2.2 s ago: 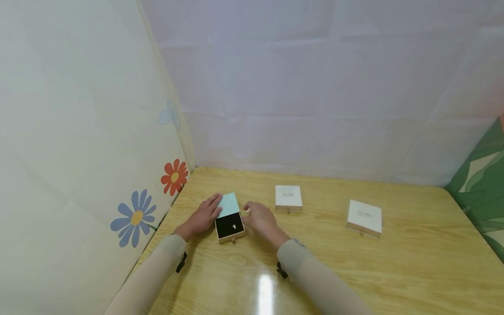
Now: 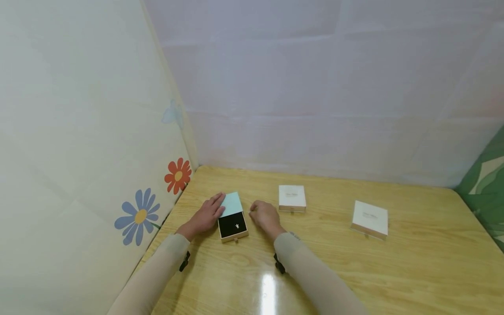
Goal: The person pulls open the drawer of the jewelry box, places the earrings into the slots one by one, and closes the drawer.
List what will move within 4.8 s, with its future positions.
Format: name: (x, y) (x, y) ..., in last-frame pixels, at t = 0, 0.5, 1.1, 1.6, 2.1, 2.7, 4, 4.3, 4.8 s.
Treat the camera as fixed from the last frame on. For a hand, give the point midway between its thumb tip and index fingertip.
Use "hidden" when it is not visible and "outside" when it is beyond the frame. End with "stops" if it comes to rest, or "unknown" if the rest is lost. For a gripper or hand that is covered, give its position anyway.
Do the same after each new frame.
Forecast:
small silver earring: (250, 213) (250, 213) (251, 215) (251, 214) (252, 212) (247, 207) (230, 225) (228, 228) (229, 229)
right hand: (253, 215) (254, 216) (256, 218) (258, 218) (256, 216) (250, 212) (235, 227) (234, 230) (235, 232)

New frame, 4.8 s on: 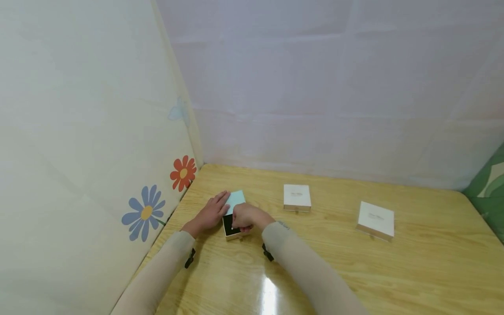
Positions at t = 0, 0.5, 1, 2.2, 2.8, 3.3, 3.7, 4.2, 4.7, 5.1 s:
right hand: (239, 230) (239, 230) (237, 226) (234, 229) (238, 224) (240, 229) (241, 236) (242, 241) stops

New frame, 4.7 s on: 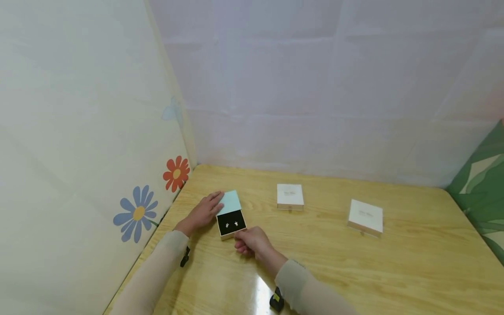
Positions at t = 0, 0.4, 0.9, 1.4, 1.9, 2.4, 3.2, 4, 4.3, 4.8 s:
right hand: (237, 241) (237, 241) (235, 241) (234, 239) (232, 237) (232, 235) (232, 231) (231, 228) stops

